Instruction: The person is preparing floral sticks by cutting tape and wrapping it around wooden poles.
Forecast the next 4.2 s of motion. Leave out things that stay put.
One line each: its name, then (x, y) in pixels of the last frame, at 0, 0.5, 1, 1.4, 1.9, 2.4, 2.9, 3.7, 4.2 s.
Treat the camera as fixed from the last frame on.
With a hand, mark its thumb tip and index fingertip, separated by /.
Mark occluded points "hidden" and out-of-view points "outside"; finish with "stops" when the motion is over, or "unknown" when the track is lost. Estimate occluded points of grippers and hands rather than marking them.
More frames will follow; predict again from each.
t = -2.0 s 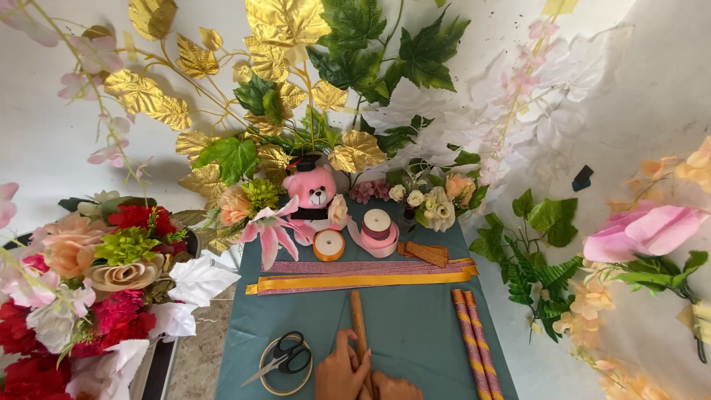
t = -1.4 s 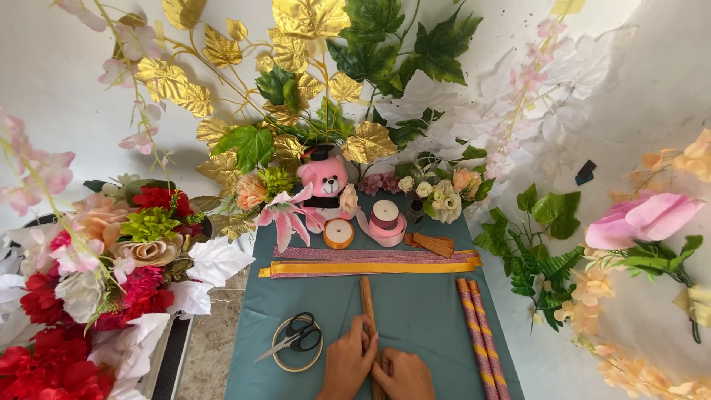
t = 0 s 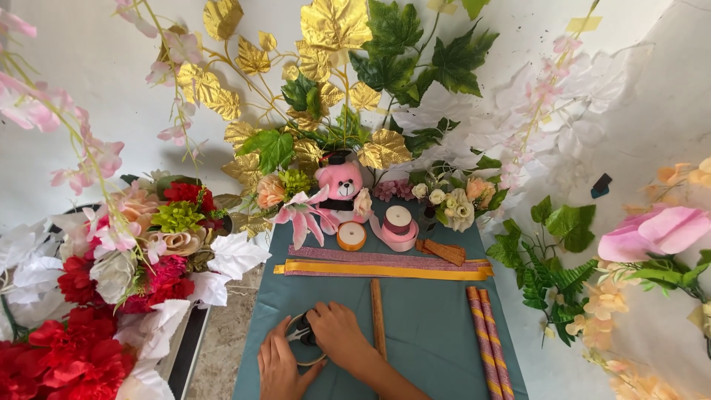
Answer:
black-handled scissors: (302, 330) (340, 321) (392, 321) (401, 323) (394, 326) (393, 332) (413, 300) (404, 304) (407, 308)
roll of cream tape: (303, 342) (290, 333) (368, 296) (395, 290) (390, 302) (380, 304) (376, 299) (371, 292) (379, 283)
left hand: (323, 364)/(286, 316) (312, 353)/(257, 318) (378, 324)/(346, 266) (372, 332)/(394, 252) (391, 287)/(398, 278) (370, 283)/(380, 282) (365, 279)/(379, 265) (356, 275)/(364, 257) (371, 275)/(369, 257)
right hand: (318, 329)/(314, 321) (337, 327)/(346, 316) (377, 320)/(372, 315) (378, 324)/(380, 317) (388, 334)/(381, 328) (373, 333)/(371, 333) (394, 303)/(385, 304) (380, 301)/(372, 302) (384, 299)/(377, 294)

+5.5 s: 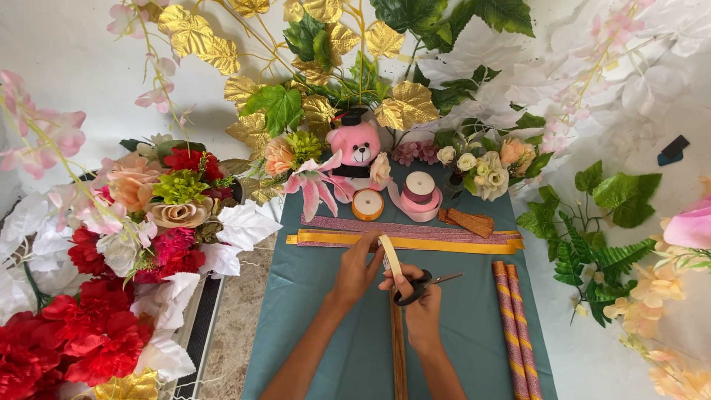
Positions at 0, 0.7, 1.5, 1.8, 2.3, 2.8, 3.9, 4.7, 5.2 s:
roll of cream tape: (391, 260) (399, 261) (402, 259) (404, 260) (405, 255) (398, 259) stops
left hand: (384, 250)/(380, 232) (397, 255)/(393, 235) (400, 252)/(395, 236) (400, 253)/(396, 237) (380, 248)/(382, 235) (384, 263)/(394, 252) (382, 263)/(392, 250) (387, 254)/(391, 244) (390, 263)/(392, 251)
right hand: (398, 275)/(388, 272) (401, 274)/(390, 270) (403, 274)/(393, 266) (409, 272)/(397, 266) (398, 272)/(397, 247) (394, 273)/(386, 255) (395, 271)/(385, 257) stops

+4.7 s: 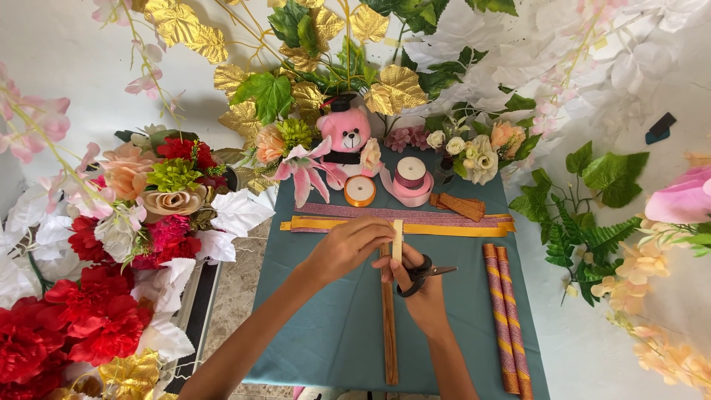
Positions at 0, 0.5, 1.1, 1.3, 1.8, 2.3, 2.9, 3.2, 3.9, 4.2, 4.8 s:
black-handled scissors: (420, 273) (417, 274) (410, 285) (409, 288) (409, 291) (408, 299) (393, 340) (423, 324) (421, 273) stops
roll of cream tape: (397, 244) (393, 245) (391, 255) (389, 258) (391, 262) (391, 257) (371, 299) (369, 282) (364, 272) (370, 285) (375, 295)
left hand: (386, 242)/(389, 232) (389, 251)/(390, 238) (393, 250)/(387, 245) (391, 247)/(386, 240) (393, 255)/(392, 247) (384, 226)/(384, 225) (368, 215)/(366, 216) (376, 250)/(374, 248) (384, 262)/(381, 234) (385, 271)/(386, 244) (382, 284)/(380, 269)
right hand: (393, 258)/(384, 245) (389, 260)/(380, 247) (385, 269)/(378, 253) (383, 272)/(377, 256) (384, 274)/(378, 258) (382, 281)/(376, 265) (377, 330)/(368, 318) (395, 314)/(395, 296) (390, 271)/(392, 256) (383, 274)/(389, 267) (388, 276)/(393, 270)

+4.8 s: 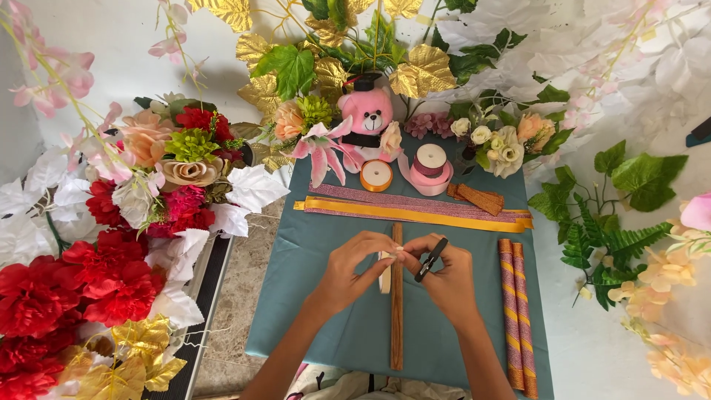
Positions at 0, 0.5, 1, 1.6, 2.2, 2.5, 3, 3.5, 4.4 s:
black-handled scissors: (431, 259) (433, 259) (452, 244) (462, 257) (461, 263) (458, 263) (458, 262) (458, 259) (465, 268)
roll of cream tape: (384, 273) (380, 288) (383, 276) (388, 270) (387, 280) (388, 280) (390, 281) (393, 282) (395, 284)
left hand: (393, 263)/(392, 248) (394, 262)/(395, 250) (395, 258)/(394, 251) (399, 252)/(404, 243) (401, 258)/(408, 239) (404, 259)/(411, 241) (405, 258)/(411, 240) (405, 263)/(412, 244) (405, 268)/(413, 232)
right hand: (399, 256)/(403, 250) (401, 258)/(404, 250) (426, 242)/(422, 237) (457, 273)/(473, 277) (457, 285)/(495, 280) (454, 285)/(489, 288) (454, 278)/(491, 290) (455, 279)/(486, 287) (466, 292)/(497, 278)

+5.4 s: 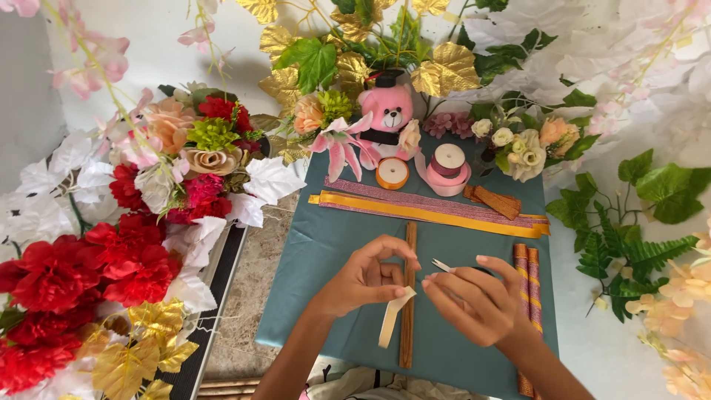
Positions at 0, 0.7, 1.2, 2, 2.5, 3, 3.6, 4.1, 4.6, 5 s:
roll of cream tape: (390, 322) (368, 336) (346, 333) (311, 352) (308, 345) (352, 313) (393, 293) (392, 296) (408, 281) (382, 300)
left hand: (403, 291)/(410, 257) (387, 314)/(408, 268) (372, 340)/(364, 315) (344, 351)/(327, 351) (352, 351)/(336, 353) (377, 304)/(369, 298) (407, 277)/(401, 267) (406, 279)/(407, 270) (406, 274)/(406, 267) (409, 273)/(411, 265)
right hand: (432, 276)/(431, 281) (427, 274)/(417, 275) (285, 251)/(285, 248) (252, 259)/(257, 261) (253, 259)/(267, 247) (403, 279)/(398, 267) (411, 274)/(414, 265) (411, 266)/(414, 265) (412, 263)/(414, 263) (432, 253)/(431, 251)

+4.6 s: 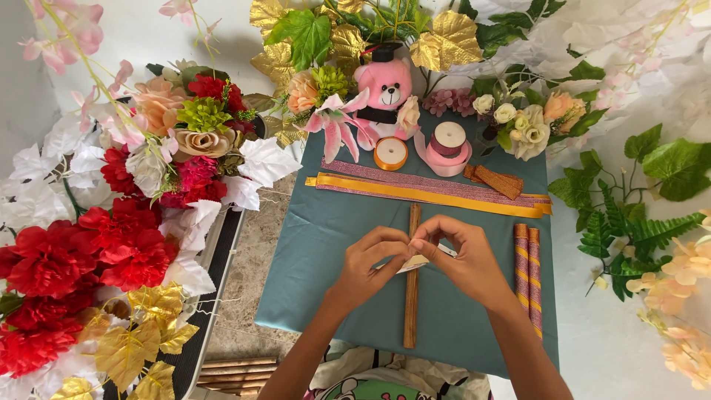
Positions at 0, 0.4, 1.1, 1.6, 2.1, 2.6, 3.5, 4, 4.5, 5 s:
black-handled scissors: (451, 252) (451, 252) (474, 260) (481, 259) (473, 255) (474, 258) (455, 271) (462, 284) (428, 291) (428, 297)
roll of cream tape: (411, 263) (385, 282) (397, 272) (404, 273) (404, 281) (405, 283) (370, 297) (389, 307) (389, 324) (387, 319)
left hand: (409, 255)/(408, 249) (412, 255)/(414, 246) (409, 248)/(413, 232) (418, 250)/(424, 234) (421, 252)/(427, 236) (426, 270)/(434, 247) (398, 283)/(414, 262) (399, 295)/(412, 268) (402, 299)/(415, 275) (404, 298)/(410, 273)
right hand: (415, 245)/(417, 244) (436, 234)/(435, 232) (474, 271)/(484, 263) (473, 276)/(506, 269) (466, 274)/(500, 265) (464, 295)/(487, 265) (452, 289)/(470, 274) (450, 260)/(466, 261) (425, 267)/(427, 265) (423, 270)/(435, 277)

